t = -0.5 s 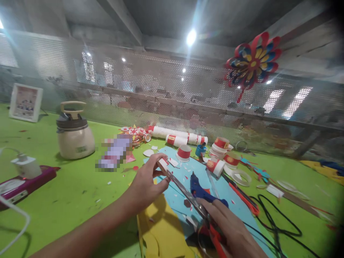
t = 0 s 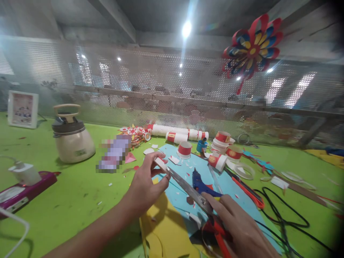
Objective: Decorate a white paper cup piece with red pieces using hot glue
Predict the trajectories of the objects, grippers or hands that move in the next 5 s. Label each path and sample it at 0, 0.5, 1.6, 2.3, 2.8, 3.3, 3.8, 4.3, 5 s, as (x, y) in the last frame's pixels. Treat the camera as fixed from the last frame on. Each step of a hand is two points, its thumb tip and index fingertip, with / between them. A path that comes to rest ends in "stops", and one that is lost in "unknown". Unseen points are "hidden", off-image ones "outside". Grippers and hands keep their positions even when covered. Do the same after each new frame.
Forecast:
shallow white paper cup piece: (162, 166) (165, 168) (167, 169) (167, 169) (165, 169) (167, 170) (168, 176) (161, 182) (161, 185)
large red-handled scissors: (206, 207) (206, 207) (207, 207) (206, 207) (207, 206) (214, 198) (215, 200) (213, 193) (211, 203)
left hand: (168, 175)/(164, 159) (168, 177)/(166, 152) (171, 178)/(166, 152) (170, 179)/(166, 152) (169, 180)/(168, 154) (174, 178)/(167, 155) (171, 173)/(174, 158) (161, 163)/(174, 185) (162, 163)/(173, 191)
right hand: (216, 225)/(200, 196) (216, 223)/(202, 196) (223, 221)/(204, 198) (220, 222)/(205, 197) (221, 224)/(204, 199) (211, 212)/(203, 191) (215, 220)/(208, 192) (228, 209)/(215, 186) (225, 210)/(208, 190)

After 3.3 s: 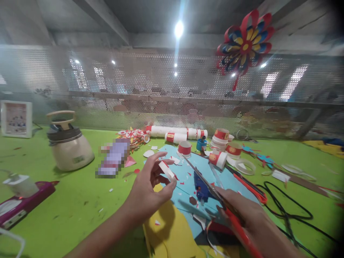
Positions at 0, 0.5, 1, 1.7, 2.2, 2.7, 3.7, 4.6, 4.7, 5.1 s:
shallow white paper cup piece: (168, 172) (169, 178) (162, 185) (162, 188) (162, 189) (163, 190) (164, 186) (167, 167) stops
large red-handled scissors: (217, 196) (218, 199) (215, 192) (214, 202) (214, 204) (214, 203) (218, 193) (210, 202) (212, 199) (212, 198)
left hand: (175, 179)/(167, 156) (171, 175)/(174, 158) (161, 165)/(175, 187) (162, 165)/(175, 193) (160, 164)/(177, 195) (162, 165)/(178, 196) (161, 167)/(178, 186) (175, 174)/(170, 154) (174, 175)/(169, 156) (172, 175)/(168, 159)
right hand: (215, 212)/(205, 191) (219, 219)/(211, 192) (231, 207)/(217, 184) (228, 208)/(210, 189) (228, 212)/(211, 191) (226, 210)/(210, 190) (221, 204)/(210, 188) (223, 217)/(209, 191) (223, 213)/(210, 187) (229, 208)/(210, 186)

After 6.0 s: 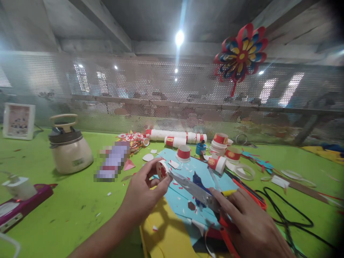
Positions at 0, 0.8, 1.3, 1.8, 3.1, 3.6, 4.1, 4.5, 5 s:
large red-handled scissors: (210, 201) (216, 199) (220, 200) (209, 206) (209, 212) stops
left hand: (171, 176)/(165, 161) (172, 178)/(166, 163) (170, 180)/(164, 158) (166, 179)/(164, 158) (170, 182)/(168, 160) stops
right hand: (226, 211)/(210, 191) (228, 213)/(215, 190) (215, 220)/(210, 193) (220, 224)/(207, 196) (221, 229)/(206, 202) (218, 232)/(206, 203) (222, 230)/(208, 203) (227, 232)/(208, 204) (227, 229)/(209, 206)

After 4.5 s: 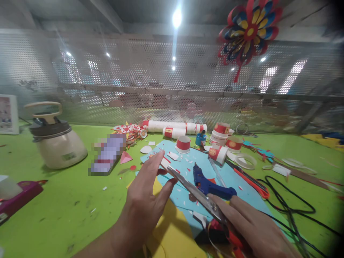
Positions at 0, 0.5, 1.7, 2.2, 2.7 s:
large red-handled scissors: (212, 207) (212, 207) (217, 214) (217, 211) (215, 202)
right hand: (232, 225)/(212, 198) (233, 224)/(212, 199) (220, 236)/(205, 208) (221, 229)/(208, 213) (229, 224)/(213, 198)

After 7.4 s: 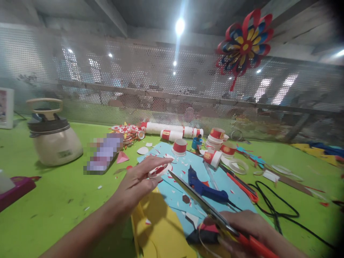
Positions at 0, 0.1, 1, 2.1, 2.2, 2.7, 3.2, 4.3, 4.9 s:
shallow white paper cup piece: (160, 170) (160, 169) (161, 170) (164, 176) (163, 176) (169, 187) (203, 208) (195, 209) (192, 205)
large red-handled scissors: hidden hidden (215, 207) (205, 191) (203, 191) (197, 186) (194, 204) (192, 198) (194, 200)
left hand: (162, 177)/(173, 161) (163, 175)/(172, 161) (159, 177)/(170, 159) (159, 166)/(170, 168) (159, 166)/(171, 168) (170, 178)/(180, 177) (212, 203)/(217, 188) (203, 207)/(204, 195) (199, 205)/(197, 181)

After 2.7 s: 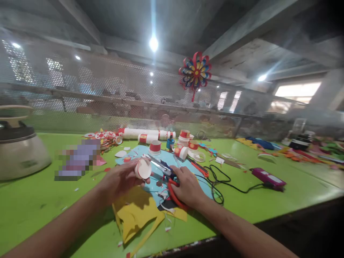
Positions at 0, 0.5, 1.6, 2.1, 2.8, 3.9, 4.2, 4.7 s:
shallow white paper cup piece: (143, 169) (164, 175) (161, 179) (160, 179) (161, 175) stops
large red-handled scissors: (167, 172) (165, 186) (164, 183) (165, 183) (178, 166) (169, 188) (169, 189) (169, 191)
left hand: (143, 163)/(151, 162) (168, 169)/(174, 163) (165, 175)/(168, 171) (163, 176)/(165, 165) (158, 175)/(164, 161) (154, 171)/(165, 168) (163, 184)/(166, 167) (165, 184)/(168, 166)
right hand: (173, 183)/(171, 168) (167, 190)/(165, 175) (163, 184)/(163, 174) (166, 184)/(165, 172) (176, 172)/(171, 157) (171, 190)/(168, 183) (174, 191)/(169, 183) (168, 179)/(164, 179)

